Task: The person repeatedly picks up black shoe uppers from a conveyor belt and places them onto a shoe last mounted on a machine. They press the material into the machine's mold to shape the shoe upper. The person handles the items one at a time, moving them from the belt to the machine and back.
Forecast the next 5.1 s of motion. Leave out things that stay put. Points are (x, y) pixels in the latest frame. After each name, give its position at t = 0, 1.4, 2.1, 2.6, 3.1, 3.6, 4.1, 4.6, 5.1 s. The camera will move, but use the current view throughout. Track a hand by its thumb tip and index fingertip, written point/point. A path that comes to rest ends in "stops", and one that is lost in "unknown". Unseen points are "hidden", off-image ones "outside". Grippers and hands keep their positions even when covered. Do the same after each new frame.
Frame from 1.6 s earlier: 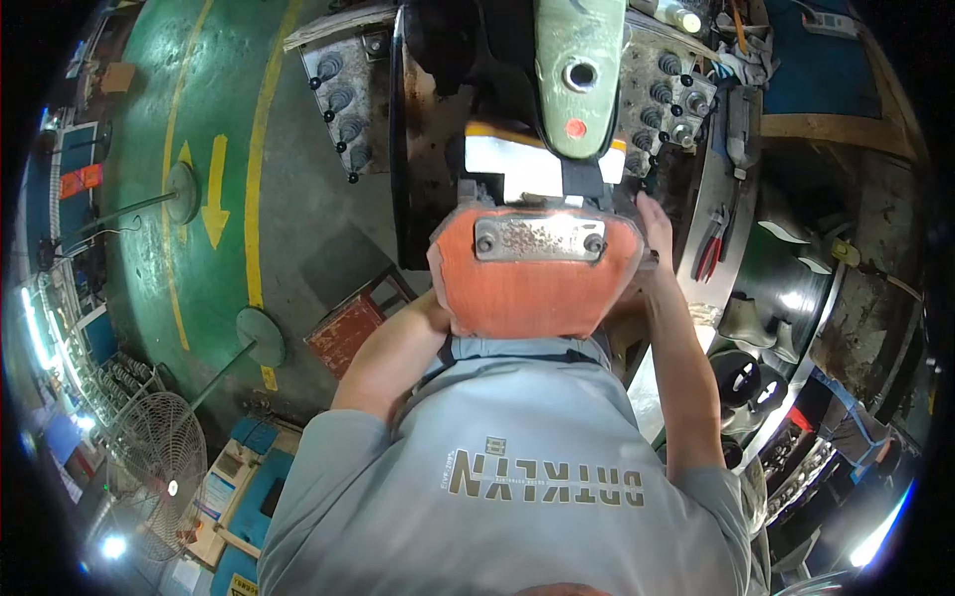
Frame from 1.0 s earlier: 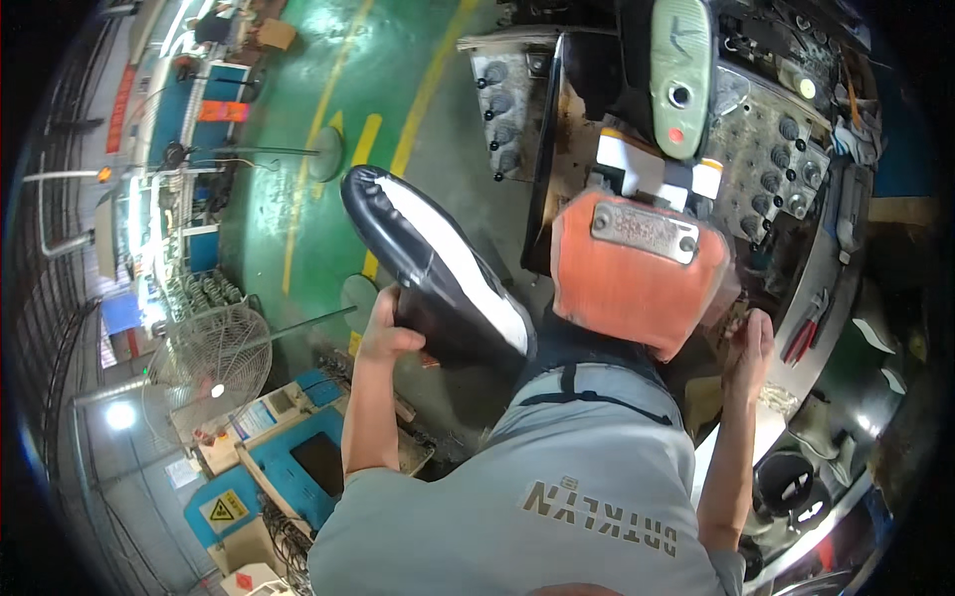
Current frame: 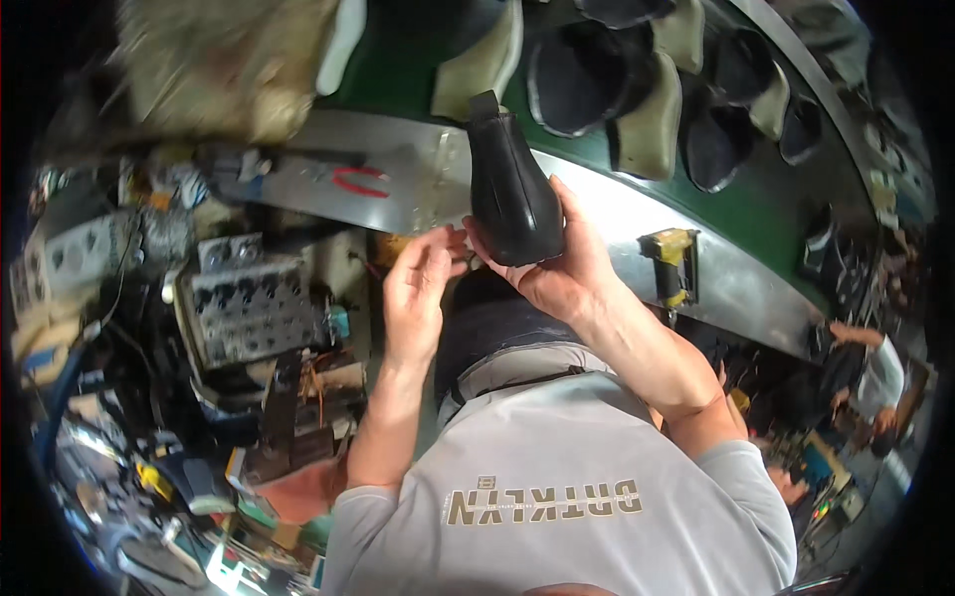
black boot on a last: (513, 186) (840, 174) (840, 174) hidden hidden hidden hidden hidden hidden
black leather shoe upper: (800, 130) (806, 81) (646, 131) (635, 198) (580, 207) (488, 260) (478, 274) (461, 250) (473, 289)
olive green shoe last: (770, 104) (770, 104) (755, 129) (826, 164) (678, 183) (421, 338) (431, 357) (451, 329) (552, 398)
left hand: (439, 247)/(449, 228) (809, 122)/(812, 108) (754, 105)/(700, 99) (693, 196)/(664, 187) (498, 250)/(515, 216) (417, 313)/(434, 282) (412, 350)/(417, 303) (387, 313)/(401, 289) (409, 297)/(440, 287)
right hand: (553, 182)/(500, 185) (820, 106)/(812, 103) (772, 88)/(781, 91) (852, 160)/(866, 153) (727, 169)/(708, 151) (607, 164)/(577, 155) (565, 151)/(541, 136) (514, 129)/(496, 126) (434, 150)/(420, 163)

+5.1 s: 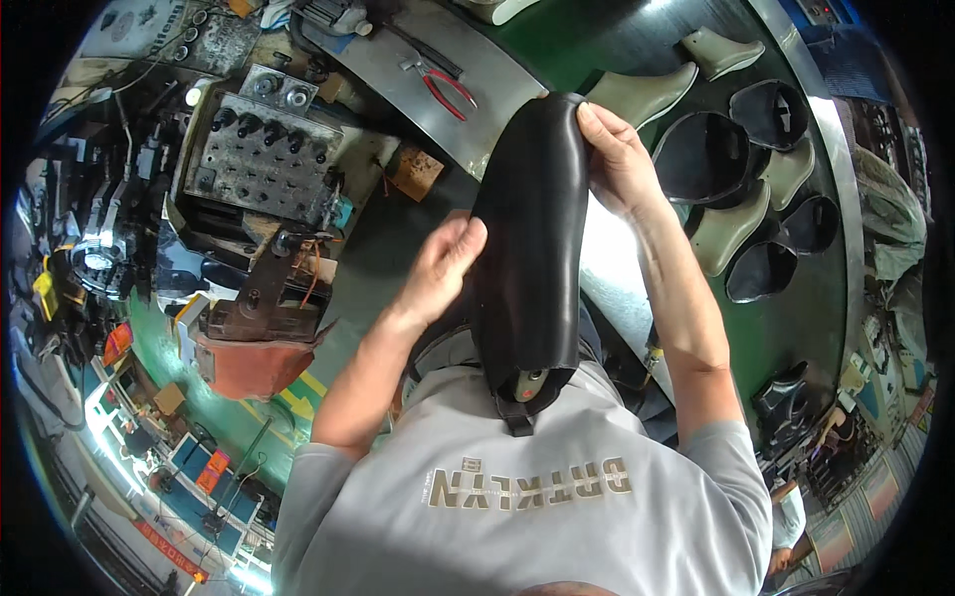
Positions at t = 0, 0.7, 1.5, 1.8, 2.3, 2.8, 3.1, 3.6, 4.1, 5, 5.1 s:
black leather shoe upper: (530, 246) (468, 242) (184, 304) (150, 266) (146, 240) (148, 232) (152, 228) (151, 225) (119, 250) (149, 227) (149, 224)
olive green shoe last: (530, 384) (469, 410) (172, 436) (139, 375) (132, 330) (136, 328) (135, 329) (135, 330) (115, 360) (139, 326) (137, 324)
left hand: (475, 220)/(501, 227) (395, 231)/(414, 251) (146, 342)/(153, 329) (117, 318)/(126, 304) (115, 292)/(124, 272) (119, 287)/(127, 265) (122, 284)/(133, 262) (131, 282)/(135, 270) (108, 320)/(111, 310) (164, 304)/(166, 281) (164, 296)/(166, 273)
right hand: (584, 109)/(557, 110) (466, 89)/(442, 95) (129, 299)/(147, 303) (116, 259)/(123, 261) (115, 237)/(119, 239) (120, 228)/(125, 233) (120, 220)/(127, 227) (126, 224)/(131, 231) (132, 243)/(142, 256) (152, 247)/(150, 257) (148, 247)/(149, 259)

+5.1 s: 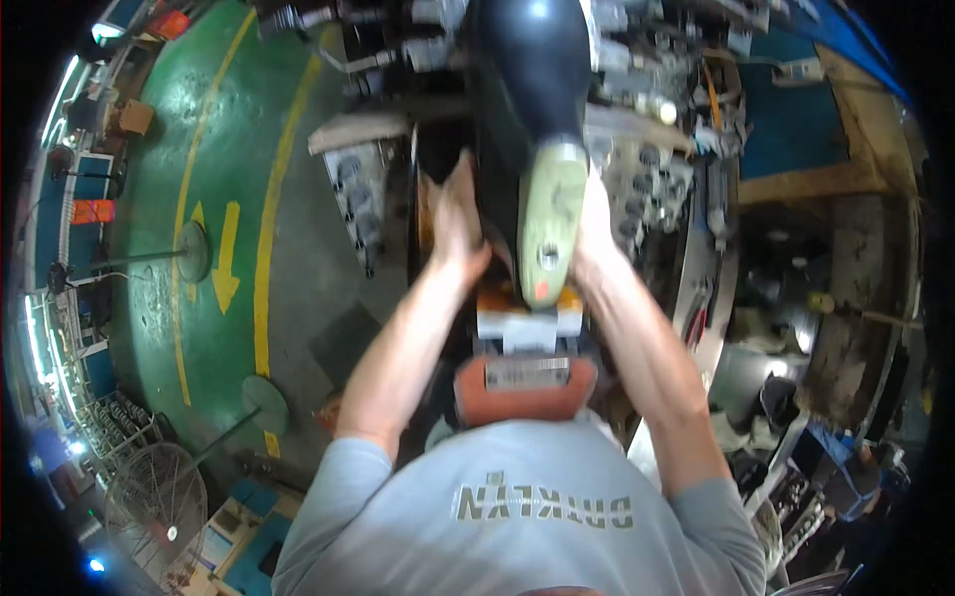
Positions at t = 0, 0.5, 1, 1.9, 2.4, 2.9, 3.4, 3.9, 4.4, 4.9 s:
black boot on a last: hidden hidden hidden (346, 423) (690, 450) (718, 488) (646, 572) (639, 579) stops
black leather shoe upper: (530, 82) (495, 179) (491, 175) (491, 175) (491, 175) hidden hidden hidden hidden hidden
olive green shoe last: (551, 223) (543, 284) (562, 237) (562, 237) (562, 237) hidden hidden hidden hidden hidden
black leather shoe upper: hidden hidden hidden hidden (659, 543) (659, 543) (659, 543) (659, 543) (723, 560) (700, 534)
left hand: (454, 157)/(489, 148) (461, 136)/(506, 121) (487, 263)/(477, 238) (361, 494)/(339, 421) (671, 478)/(664, 436) (713, 453)/(703, 452) (691, 488)/(682, 485) (691, 511)/(683, 506) (720, 553)/(708, 552) (729, 516)/(727, 520)
right hand: (574, 141)/(536, 131) (577, 124)/(526, 112) (639, 208)/(626, 212) (652, 352)/(645, 356) (686, 499)/(692, 440) (721, 505)/(723, 486) (648, 583)/(644, 572) (659, 562)/(656, 549) (709, 575)/(718, 564) (687, 569)/(699, 551)

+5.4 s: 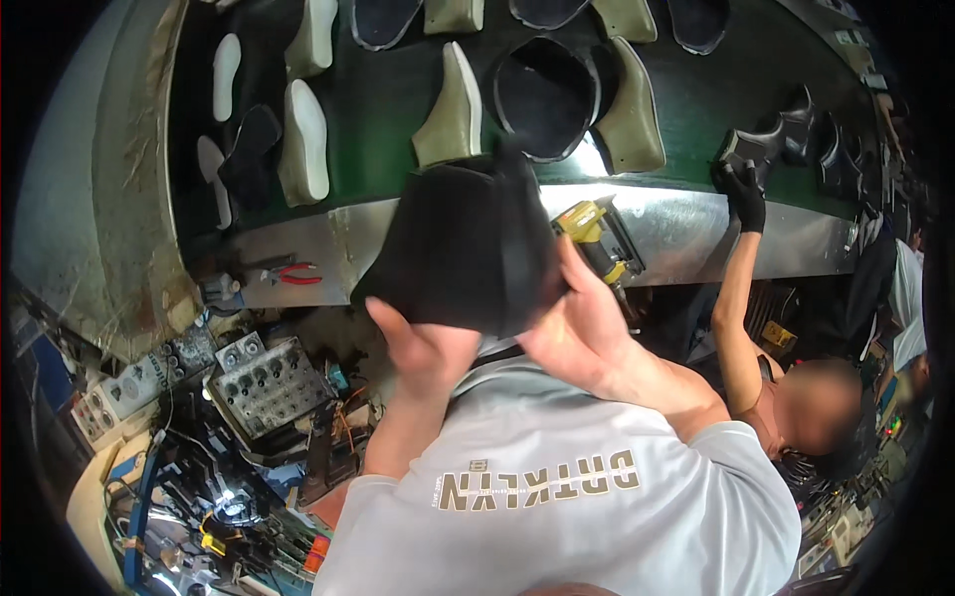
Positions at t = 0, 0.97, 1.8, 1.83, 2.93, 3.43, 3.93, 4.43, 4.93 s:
black leather shoe upper: (463, 246) (421, 252) (396, 359) (392, 363) (344, 383) (293, 449) (278, 503) (249, 489) (245, 492)
olive green shoe last: (630, 116) (649, 119) (437, 262) (427, 268) (408, 461) (353, 504) (327, 536) (282, 495) (272, 498)
left hand: (387, 289)/(436, 231) (401, 263)/(395, 248) (364, 397)/(359, 373) (366, 399)/(360, 376) (326, 408)/(331, 388) (285, 468)/(302, 473) (280, 525)/(279, 518) (258, 517)/(256, 507) (254, 520)/(250, 506)
right hand: (569, 239)/(498, 242) (660, 93)/(675, 69) (436, 268)/(418, 258) (422, 278)/(412, 260) (264, 318)/(266, 316) (212, 427)/(218, 424) (234, 501)/(247, 503) (231, 493)/(236, 492) (225, 501)/(233, 503)

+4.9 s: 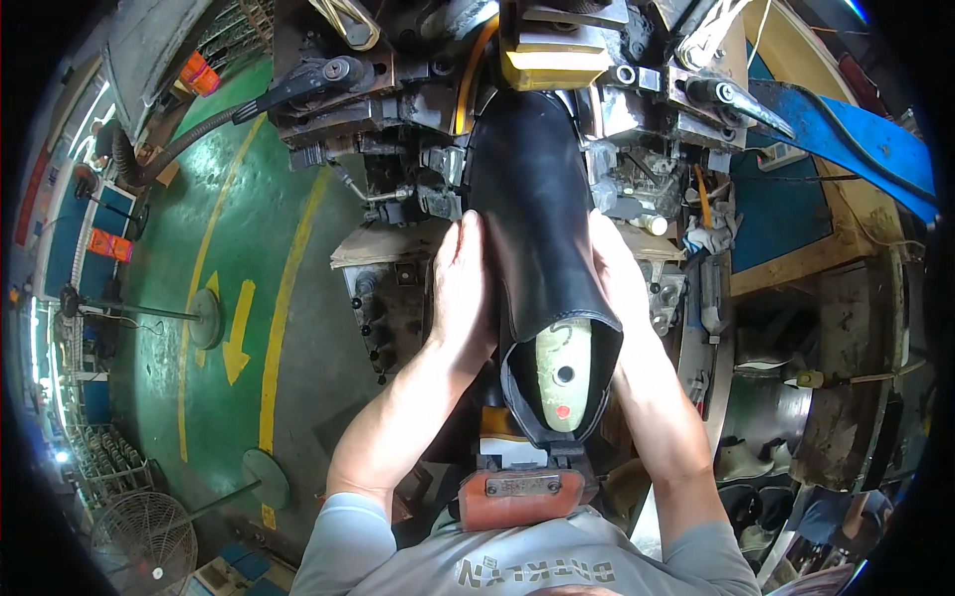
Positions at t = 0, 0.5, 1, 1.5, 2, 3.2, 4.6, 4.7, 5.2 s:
black leather shoe upper: hidden hidden hidden hidden hidden hidden (644, 581) (696, 550) (738, 562)
olive green shoe last: hidden hidden hidden hidden hidden hidden (659, 574) outside outside
black leather shoe upper: (534, 223) (524, 234) (519, 231) (515, 191) (525, 228) (503, 372) (560, 330) (560, 330) hidden
olive green shoe last: (563, 372) (535, 374) (524, 372) (526, 382) (541, 379) (538, 397) (529, 370) (529, 370) hidden
left hand: (470, 213)/(499, 214) (465, 219)/(491, 229) (466, 229)/(479, 247) (561, 309)/(574, 315) (466, 293)/(505, 279) (480, 287)/(506, 282) (550, 591)/(548, 537) (626, 570)/(620, 521) (710, 533)/(704, 534)
right hand: (601, 215)/(565, 210) (590, 214)/(566, 216) (579, 223)/(559, 227) (586, 261)/(545, 265) (575, 295)/(541, 286) (577, 277)/(542, 269) (629, 574)/(638, 519) (637, 578)/(657, 514) (737, 570)/(736, 554)

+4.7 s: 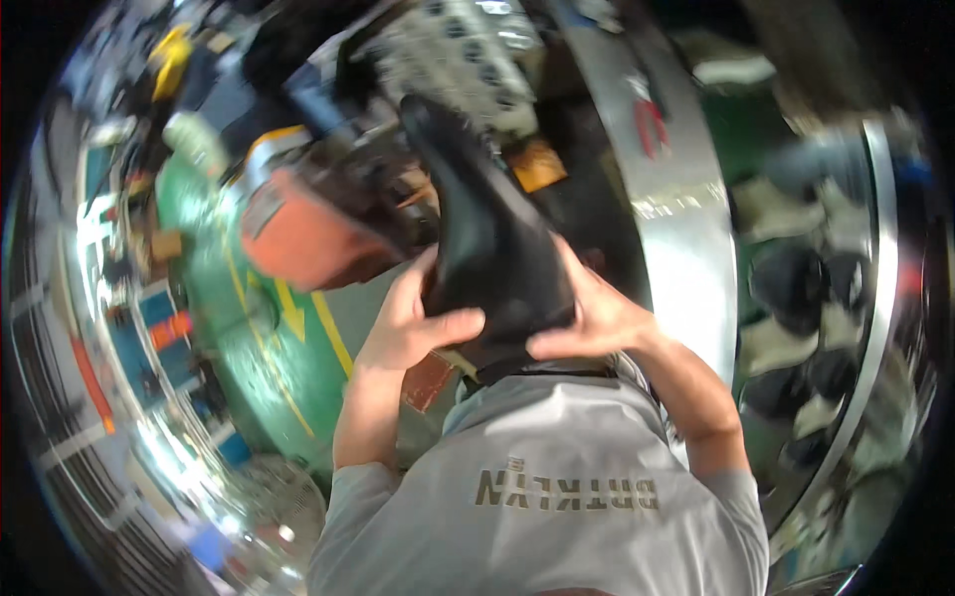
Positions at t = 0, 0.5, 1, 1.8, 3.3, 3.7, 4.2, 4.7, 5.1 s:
black leather shoe upper: (489, 238) (805, 329) (766, 475) (813, 473) hidden hidden hidden hidden hidden
olive green shoe last: (457, 359) (739, 451) (782, 459) (815, 462) hidden hidden hidden hidden hidden
black leather shoe upper: hidden (804, 458) (804, 458) (830, 444) (792, 391) (731, 342) (708, 306) (701, 342) (718, 340)
olive green shoe last: hidden (813, 422) (813, 422) (813, 422) (806, 425) (770, 425) (704, 422) (610, 411) (619, 438)
left hand: (469, 318)/(466, 245) (722, 268)/(720, 275) (748, 348)/(744, 346) (825, 431)/(829, 438) (795, 341)/(793, 336) (707, 313)/(717, 289) (630, 262)/(642, 255) (653, 302)/(657, 308) (711, 273)/(705, 262)
right hand: (540, 342)/(533, 224) (811, 347)/(800, 315) (752, 474)/(746, 461) (833, 457)/(829, 451) (814, 436)/(817, 424) (791, 366)/(790, 344) (790, 331)/(783, 298) (790, 293)/(777, 274) (793, 270)/(778, 245)

